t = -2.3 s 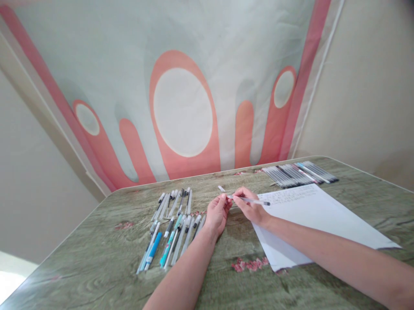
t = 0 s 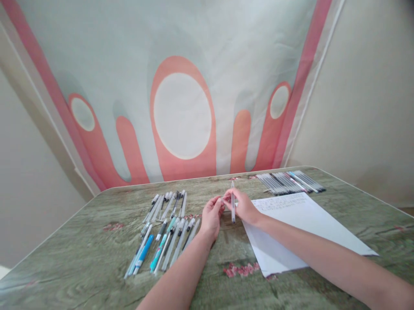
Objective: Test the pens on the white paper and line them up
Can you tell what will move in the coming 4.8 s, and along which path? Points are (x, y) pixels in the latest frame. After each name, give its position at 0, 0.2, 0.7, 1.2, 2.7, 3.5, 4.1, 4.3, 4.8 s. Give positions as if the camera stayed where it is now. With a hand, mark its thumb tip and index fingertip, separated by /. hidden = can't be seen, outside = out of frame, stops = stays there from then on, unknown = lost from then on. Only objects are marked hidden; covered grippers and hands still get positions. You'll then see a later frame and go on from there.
translucent gel pen with black end: (233, 202) (237, 205) (245, 215) (242, 212) (225, 209) (223, 210) (231, 198) (254, 184) (261, 182)
translucent pen cap: (223, 200) (221, 200) (218, 201) (220, 201) (213, 198) (213, 198) (219, 188) (248, 176) (256, 177)
left hand: (222, 200)/(221, 198) (225, 202)/(228, 200) (215, 199)/(216, 198) (218, 199)/(218, 197) (224, 202)/(211, 193) (223, 202)/(211, 194) (222, 200)/(208, 193) (224, 202)/(216, 196) (228, 206)/(223, 199)
right hand: (226, 202)/(225, 197) (229, 204)/(229, 200) (233, 209)/(226, 208) (230, 208)/(231, 208) (227, 220)/(225, 222) (225, 219)/(225, 223) (235, 201)/(232, 196) (255, 189)/(255, 186) (267, 188)/(267, 187)

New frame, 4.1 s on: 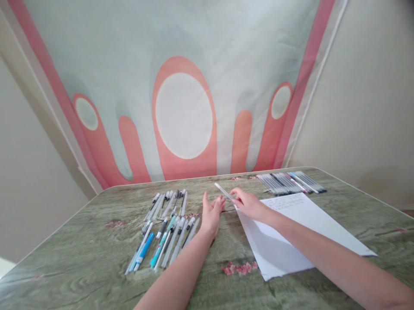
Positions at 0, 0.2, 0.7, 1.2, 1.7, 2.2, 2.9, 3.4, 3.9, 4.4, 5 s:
translucent gel pen with black end: (230, 197) (253, 184) (261, 182) (263, 185) stops
translucent pen cap: (219, 187) (248, 176) (256, 177) (257, 178) hidden hidden hidden hidden hidden hidden hidden
clear gel pen barrel: (191, 232) (191, 232) (191, 232) (191, 232) (191, 232) (185, 244) (196, 241) (213, 232) (219, 226) (219, 222) (226, 207)
thin black ink refill: (186, 235) (186, 235) (186, 235) (186, 235) (186, 235) (185, 243) (186, 243) (194, 240) (200, 226) (200, 226) (206, 235)
translucent white pen cap: (192, 221) (192, 221) (192, 221) (192, 221) (192, 221) (194, 222) (198, 219) (202, 217) (204, 208) (204, 210) (203, 206)
left hand: (221, 200)/(208, 193) (224, 201)/(216, 195) (228, 205)/(222, 198) (233, 214)/(233, 206) (192, 216)/(194, 217) (189, 223)/(194, 220) (192, 229)/(193, 222) (200, 223)/(200, 219) (205, 210)/(202, 210) (204, 227)/(199, 231) (205, 231)/(205, 227)
right hand: (235, 200)/(231, 195) (255, 189)/(255, 186) (267, 188)/(267, 187) (263, 187)/(266, 185) (245, 192)/(247, 192) (198, 250)/(194, 251) (199, 250)/(198, 249) (215, 238)/(216, 239) (221, 231)/(221, 233) (222, 227)/(216, 226) (228, 209)/(221, 204)

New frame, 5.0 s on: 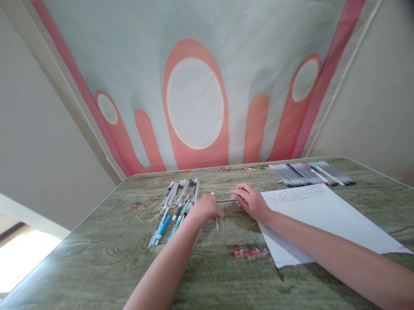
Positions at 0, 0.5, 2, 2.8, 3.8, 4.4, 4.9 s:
clear gel pen barrel: (235, 195) (246, 184) (239, 186) (246, 190) (245, 190) (242, 193) (242, 194)
thin black ink refill: (216, 220) (226, 200) (229, 184) hidden hidden hidden hidden
left hand: (215, 216)/(215, 213) (222, 211)/(223, 209) (226, 190)/(227, 185) (207, 197)/(211, 197) (215, 203)/(218, 204) (226, 183)/(228, 179) (230, 186)/(231, 183)
right hand: (238, 197)/(230, 192) (245, 189)/(235, 184) (242, 190)/(233, 182) (242, 190)/(241, 186) (240, 191)/(240, 187) (238, 196)/(237, 192) (238, 196)/(237, 193)

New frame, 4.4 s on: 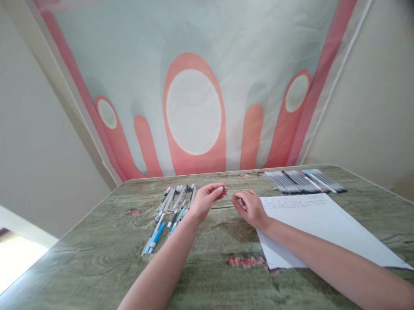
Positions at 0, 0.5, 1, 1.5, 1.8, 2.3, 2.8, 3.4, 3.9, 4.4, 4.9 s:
left hand: (223, 189)/(224, 186) (226, 192)/(227, 189) (226, 192)/(228, 191) (227, 194)/(228, 192) (227, 194)/(228, 192) (226, 194)/(227, 195) (227, 195)/(229, 193) (227, 193)/(224, 198) (226, 192)/(229, 189) (226, 194)/(226, 196) (225, 191)/(224, 197)

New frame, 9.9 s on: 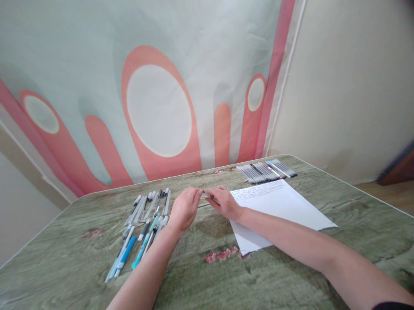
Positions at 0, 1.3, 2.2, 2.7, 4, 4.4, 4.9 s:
clear gel pen barrel: (212, 197) (301, 177) (302, 177) (302, 177) (212, 191) stops
right hand: (208, 199)/(205, 194) (292, 180)/(293, 183) (292, 181)/(293, 184) (292, 181)/(293, 183) (207, 187)/(205, 191) stops

